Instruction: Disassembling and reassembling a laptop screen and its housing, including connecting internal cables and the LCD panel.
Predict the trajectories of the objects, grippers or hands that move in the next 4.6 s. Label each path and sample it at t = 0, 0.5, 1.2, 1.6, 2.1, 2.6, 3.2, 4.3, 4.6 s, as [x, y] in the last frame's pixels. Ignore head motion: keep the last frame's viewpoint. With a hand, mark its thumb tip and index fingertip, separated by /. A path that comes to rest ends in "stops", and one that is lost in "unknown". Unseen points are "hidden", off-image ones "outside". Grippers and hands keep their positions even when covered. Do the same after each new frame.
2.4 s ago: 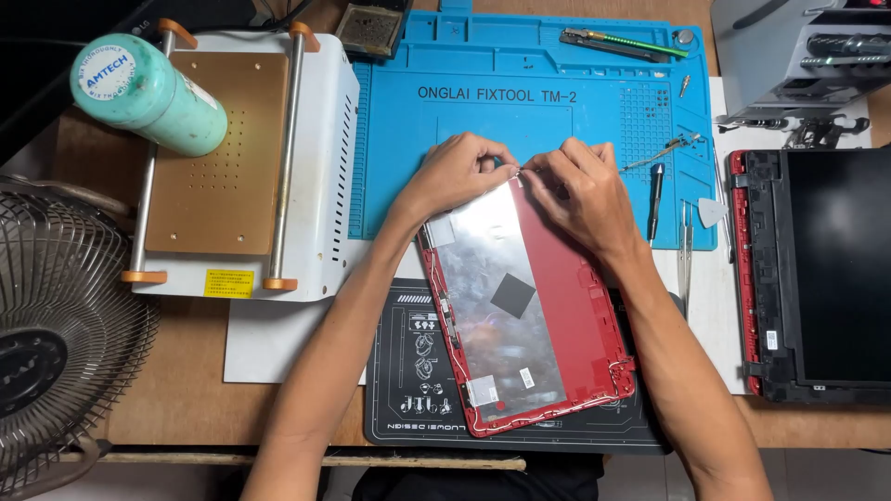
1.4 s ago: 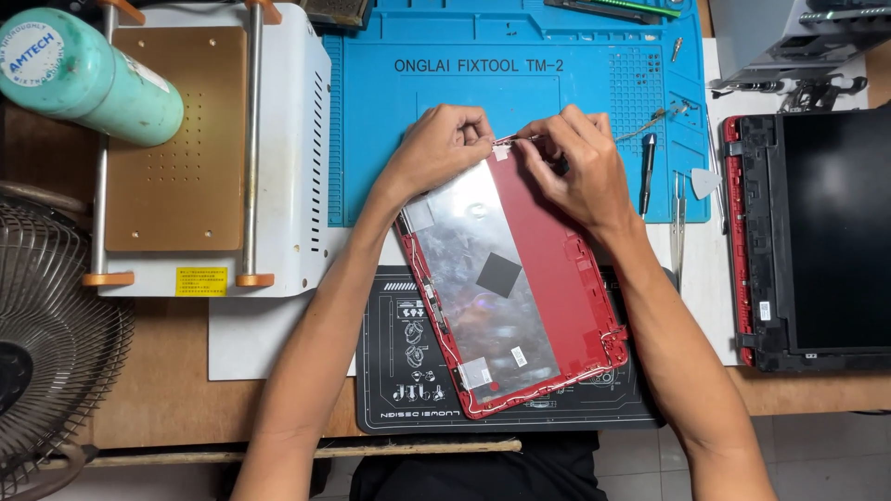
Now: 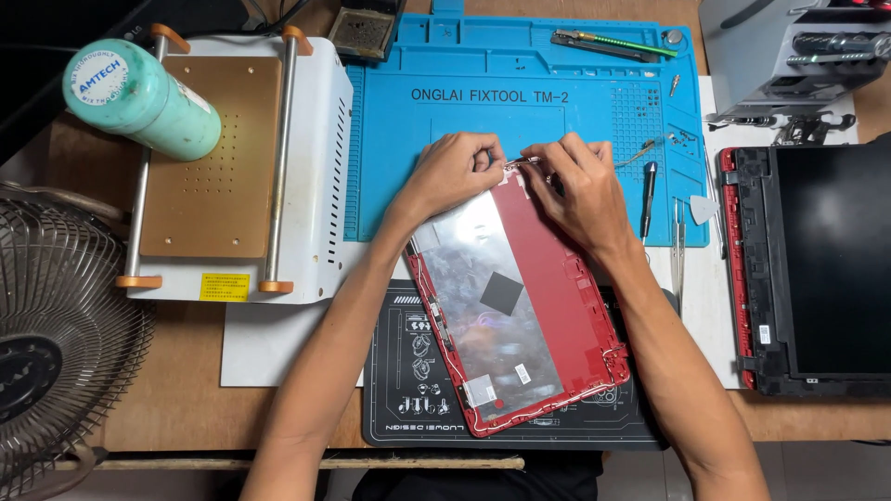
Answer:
red laptop screen back cover: [514, 291] [513, 288] [519, 280] [527, 272] [531, 266] [528, 274] [532, 284] stops
laptop display cable: [635, 157] [620, 151] [603, 144] [596, 116] [528, 212] [534, 225] [540, 235] [545, 226] [542, 223]
left hand: [500, 167]/[495, 174] [492, 161]/[493, 169] [487, 155]/[494, 161] [490, 144]/[488, 158] [486, 148]/[493, 154] [488, 153]/[502, 163] [484, 168]/[498, 174] [481, 173]/[508, 168] [481, 177]/[501, 173]
right hand: [524, 165]/[523, 154] [553, 150]/[551, 138] [587, 145]/[577, 118] [596, 122]/[594, 114] [537, 225]/[536, 210] [525, 138]/[520, 143] [517, 168]/[521, 165] [516, 153]/[521, 154] [514, 158]/[518, 155]

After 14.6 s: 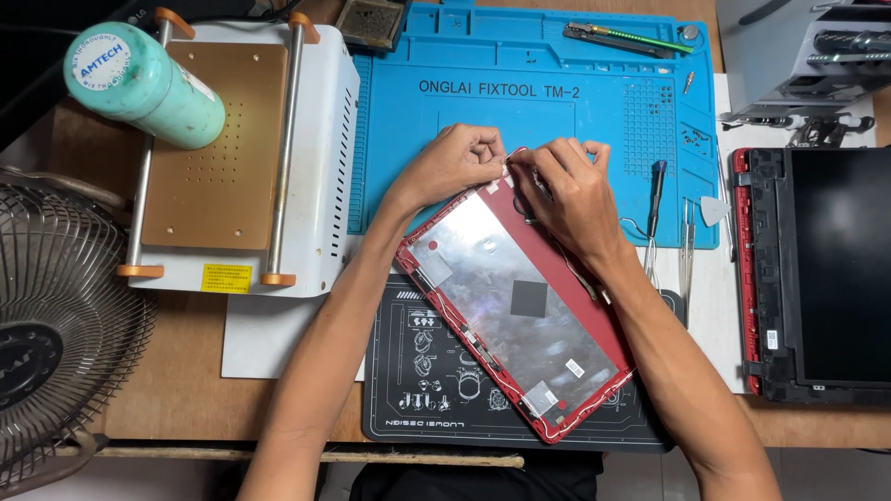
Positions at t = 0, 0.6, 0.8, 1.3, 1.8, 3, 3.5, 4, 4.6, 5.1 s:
laptop display cable: [530, 221] [533, 220] [533, 220] [533, 220] [533, 220] [534, 219] [558, 239] [534, 220] [527, 215] [526, 201]
right hand: [522, 165]/[516, 161] [520, 162]/[519, 159] [518, 162]/[520, 159] [519, 161]/[521, 158] [521, 163]/[517, 160] [519, 163]/[517, 160] [526, 165]/[529, 158] [520, 164]/[533, 171] [517, 165]/[513, 161] [528, 168]/[520, 157]

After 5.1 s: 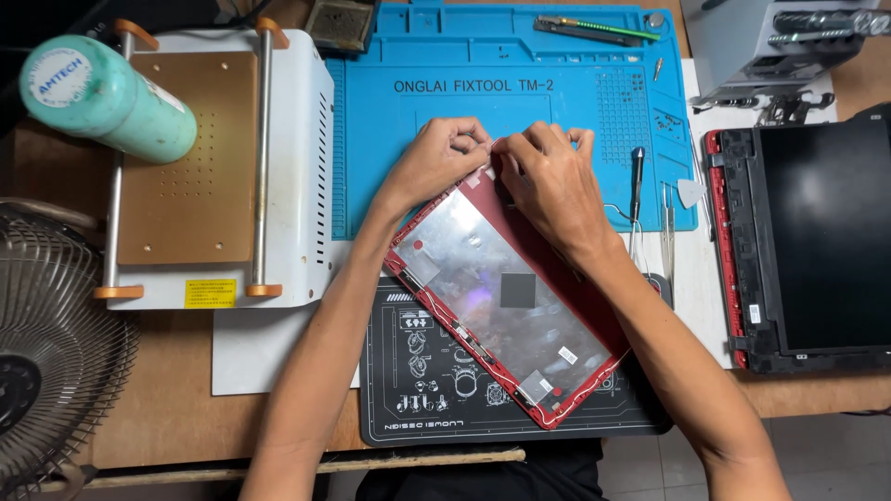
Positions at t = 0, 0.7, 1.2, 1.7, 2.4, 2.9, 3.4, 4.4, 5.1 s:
red laptop screen back cover: [525, 281] [553, 238] [611, 151] [593, 139] [556, 162] [585, 213] [544, 291] [541, 300] [541, 305]
laptop display cable: [510, 195] [508, 171] hidden hidden [515, 120] [516, 150] [476, 226] [500, 228] [480, 220]
left hand: [493, 155]/[493, 160] [471, 107]/[474, 112] [411, 60]/[427, 50] [390, 47]/[413, 41] [429, 55]/[436, 64] [439, 109]/[453, 114] [437, 199]/[454, 187] [445, 217]/[455, 210] [444, 220]/[449, 217]
right hand: [509, 163]/[500, 152] [497, 122]/[522, 23] unknown

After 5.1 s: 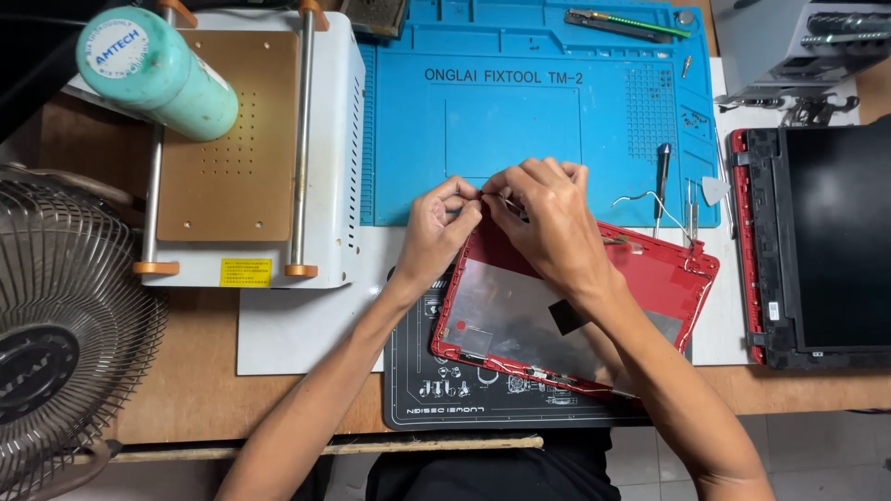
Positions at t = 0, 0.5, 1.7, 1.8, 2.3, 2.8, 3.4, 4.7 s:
red laptop screen back cover: [572, 295] [572, 300] [577, 312] stops
left hand: [475, 208]/[481, 206] [479, 212]/[482, 214] [485, 228]/[485, 225] [484, 229]/[485, 225] [483, 230]/[489, 223] stops
right hand: [490, 204]/[489, 195] [491, 209]/[492, 200] [495, 216]/[496, 211] [496, 218]/[496, 212] [500, 217]/[497, 211] [502, 218]/[498, 212] [506, 222]/[501, 214] [512, 239]/[511, 232]

